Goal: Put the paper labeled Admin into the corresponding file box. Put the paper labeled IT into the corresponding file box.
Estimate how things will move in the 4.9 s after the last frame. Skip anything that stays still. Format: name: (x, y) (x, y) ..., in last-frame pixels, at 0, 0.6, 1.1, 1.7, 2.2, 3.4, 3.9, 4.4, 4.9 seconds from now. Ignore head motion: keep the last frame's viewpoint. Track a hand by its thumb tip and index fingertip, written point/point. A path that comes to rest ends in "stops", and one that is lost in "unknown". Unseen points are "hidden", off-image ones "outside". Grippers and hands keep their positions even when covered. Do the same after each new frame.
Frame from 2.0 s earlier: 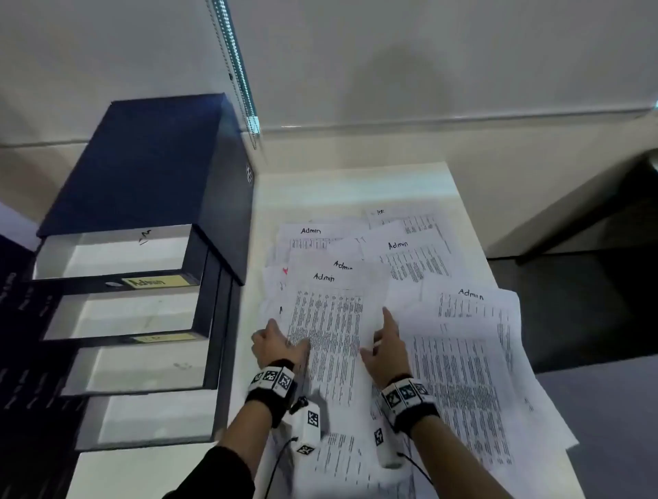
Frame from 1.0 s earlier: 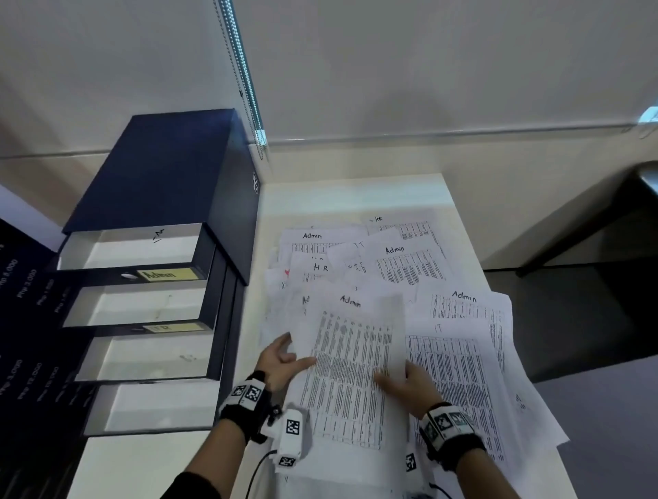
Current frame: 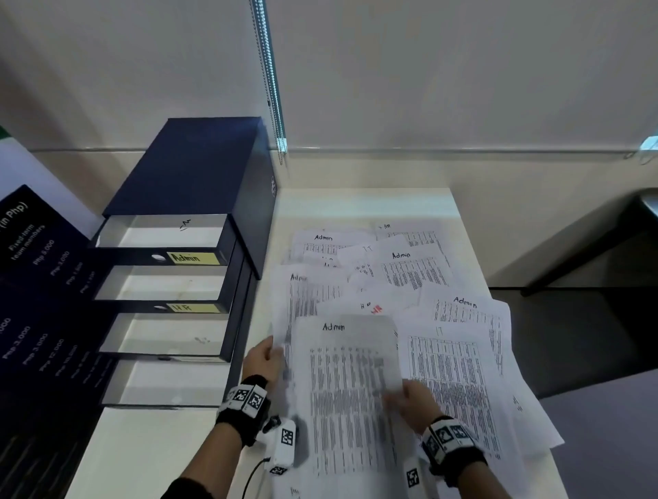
papers labeled Admin: (347, 403) (364, 337) (364, 346) (364, 363) (327, 352) (153, 297) (156, 292) (173, 249) (190, 235)
left hand: (277, 350)/(283, 348) (269, 336)/(280, 349) (260, 363)/(257, 354) (287, 341)/(289, 347) (299, 344)/(304, 327) (14, 330)/(38, 283) (45, 306)/(69, 280) (78, 267)/(86, 263) (121, 232)/(107, 222)
right hand: (382, 396)/(386, 404) (407, 331)/(412, 330) (422, 323)/(422, 324) (403, 339)/(405, 340) (357, 337)/(357, 347) (174, 256)/(169, 278) (159, 264)/(153, 268) (165, 266)/(170, 270) (201, 246)/(189, 249)

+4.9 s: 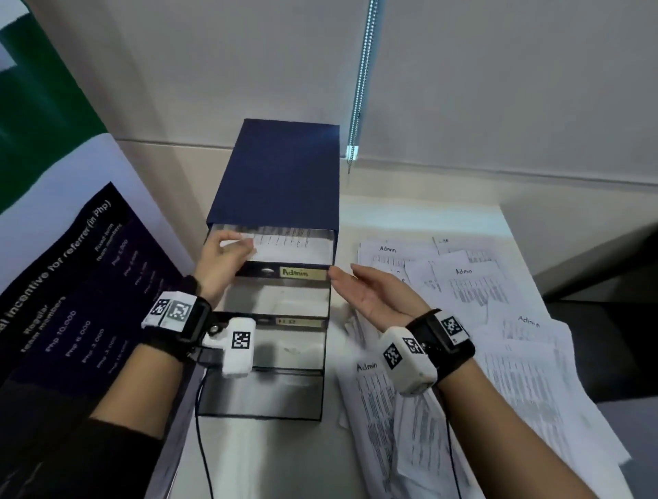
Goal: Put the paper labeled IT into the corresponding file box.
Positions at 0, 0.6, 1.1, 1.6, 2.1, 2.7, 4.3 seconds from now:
papers labeled Admin: (286, 247) (264, 244) stops
papers labeled IT: (524, 396) (517, 414) (473, 405) (445, 419) (419, 434) (452, 436) (418, 377)
single sheet labeled Admin: (533, 337) (531, 339) (491, 327) (441, 323) (421, 327) (503, 365) (491, 348)
papers labeled HR in red: hidden (463, 374) hidden hidden hidden (456, 332) (456, 332)
left hand: (251, 248)/(241, 238) (454, 389)/(448, 376) (468, 381)/(450, 362) (449, 386)/(422, 384) (407, 410)/(400, 409) (438, 415)/(437, 405) (410, 358)/(409, 353)
right hand: (350, 271)/(337, 273) (544, 413)/(587, 403) (534, 393)/(539, 400) (500, 354)/(493, 356) (466, 359)/(466, 365) (540, 386)/(558, 396) (530, 355)/(532, 357)

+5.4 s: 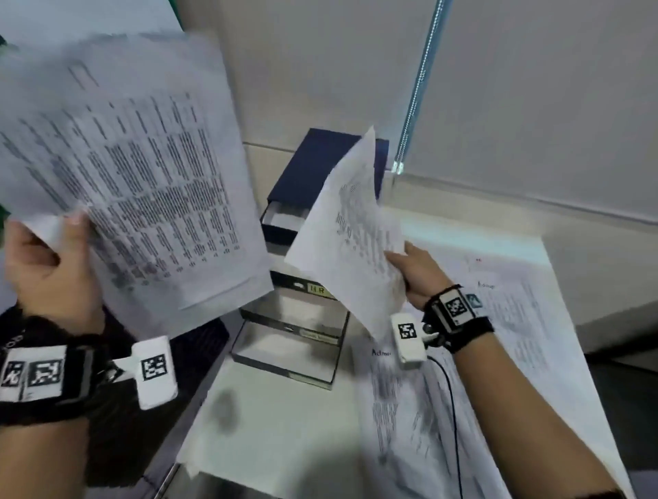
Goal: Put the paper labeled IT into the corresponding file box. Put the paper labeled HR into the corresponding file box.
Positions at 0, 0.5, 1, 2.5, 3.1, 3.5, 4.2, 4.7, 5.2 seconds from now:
papers labeled IT: hidden (143, 194) (174, 185) (241, 430) (274, 378) (289, 352) stops
single sheet labeled Admin: (352, 237) (318, 243) (326, 223) (313, 227) stops
papers labeled HR in red: (483, 393) (483, 393) (483, 393) (483, 393) (483, 393) (483, 393) (483, 393) (471, 395) (452, 393)
right hand: (380, 254)/(386, 245) (344, 249)/(340, 255) (342, 236)/(337, 238) (272, 445)/(272, 437) (288, 403)/(304, 413) (306, 367)/(304, 375) (392, 368)/(386, 376) (494, 406)/(532, 393) (481, 405)/(496, 392)

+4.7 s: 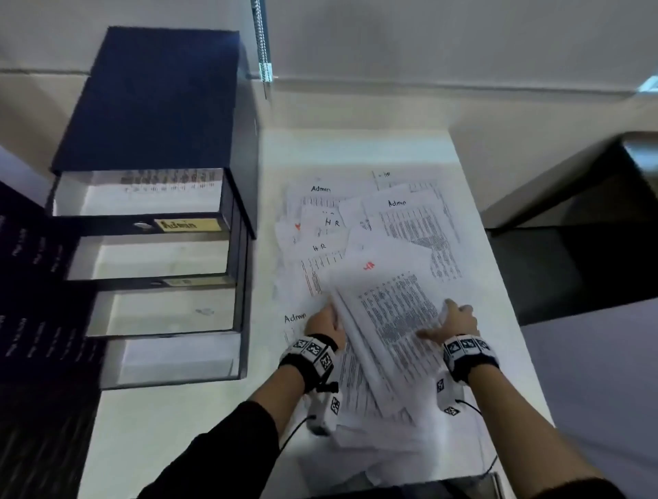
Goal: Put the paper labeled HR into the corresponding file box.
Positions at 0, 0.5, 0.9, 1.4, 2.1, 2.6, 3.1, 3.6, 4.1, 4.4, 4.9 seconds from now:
papers labeled HR in red: (396, 324) (377, 329) (382, 346) (382, 358) (388, 357) (386, 358) (381, 369) (405, 360) (379, 356) (406, 334) (391, 363)
left hand: (342, 326)/(341, 321) (338, 293)/(328, 266) (366, 318)/(356, 307) (365, 298)/(361, 312) (363, 299)/(346, 282) (368, 287)/(365, 281) (370, 331)/(377, 321) (339, 301)/(306, 280) (363, 311)/(364, 291) (332, 282)/(319, 273) (352, 295)/(336, 261)
right hand: (415, 333)/(449, 307) (404, 337)/(416, 317) (411, 330)/(433, 309) (426, 330)/(427, 335) (426, 332)/(432, 344) (422, 337)/(426, 341) (416, 339)/(420, 322) (435, 334)/(435, 330) (405, 310)/(408, 301) (437, 306)/(444, 296) (411, 324)/(410, 315)

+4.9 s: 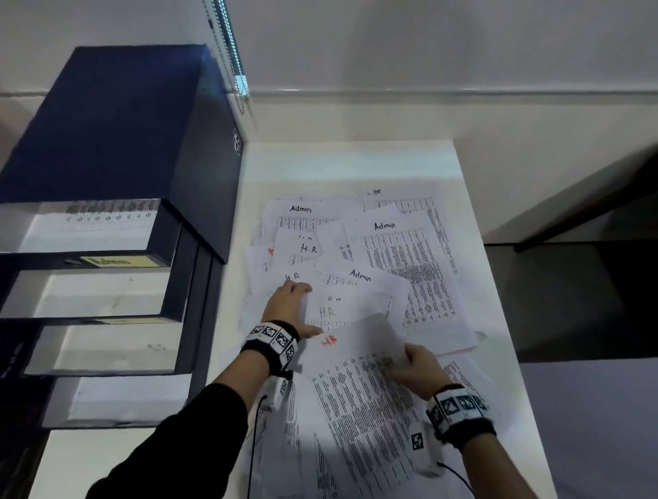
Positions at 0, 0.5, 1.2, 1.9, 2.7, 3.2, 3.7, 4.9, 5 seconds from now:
papers labeled HR in red: (365, 412) (354, 404) (358, 390) (350, 398) (308, 412) (330, 343) (332, 304) (240, 311) (202, 353)
left hand: (322, 331)/(309, 291) (326, 344)/(323, 332) (307, 309)/(292, 283) (312, 309)/(304, 303) (239, 301)/(242, 310) (269, 342)/(274, 332) (273, 330)/(260, 298) (97, 297)/(118, 283) (52, 322)/(62, 304)
right hand: (385, 371)/(385, 360) (389, 373)/(389, 367) (381, 371)/(389, 349) (378, 373)/(375, 369) (343, 409)/(335, 404) (362, 337)/(369, 329) (348, 357)/(361, 343) (249, 352)/(281, 300) (193, 377)/(233, 325)

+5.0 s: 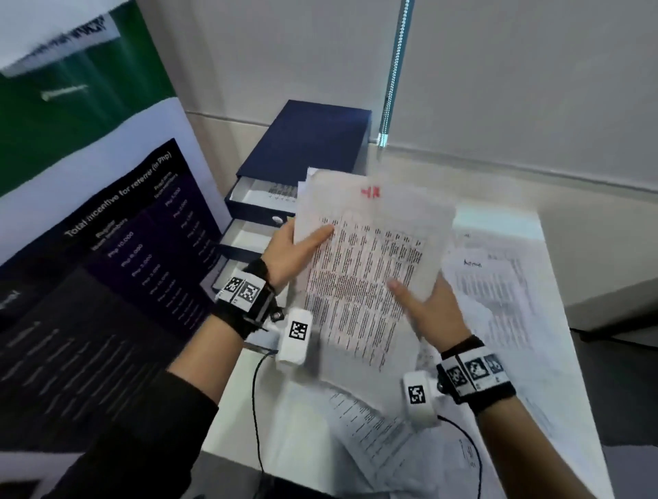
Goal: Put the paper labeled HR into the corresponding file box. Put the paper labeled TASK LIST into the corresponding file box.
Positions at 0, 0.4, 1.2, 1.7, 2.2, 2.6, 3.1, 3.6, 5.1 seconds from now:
papers labeled HR in red: (365, 288) (264, 332) (261, 273) (270, 245) (292, 249) (286, 246) (275, 244) stops
papers labeled TASK LIST: (375, 432) (375, 432) (375, 432) (375, 432) (375, 432) (375, 432) (403, 388) (427, 389) (456, 313)
left hand: (328, 229)/(329, 223) (220, 333)/(228, 325) (209, 260)/(220, 255) (230, 233)/(228, 231) (274, 255)/(263, 232) (284, 268)/(271, 256) (371, 356)/(363, 344) (388, 346)/(389, 328) (395, 307)/(380, 296)
right hand: (386, 284)/(401, 268) (289, 298)/(297, 294) (280, 292)/(272, 281) (288, 254)/(291, 262) (346, 270)/(349, 282) (422, 349)/(424, 360) (433, 394)/(477, 385) (442, 394)/(467, 361) (483, 286)/(473, 290)

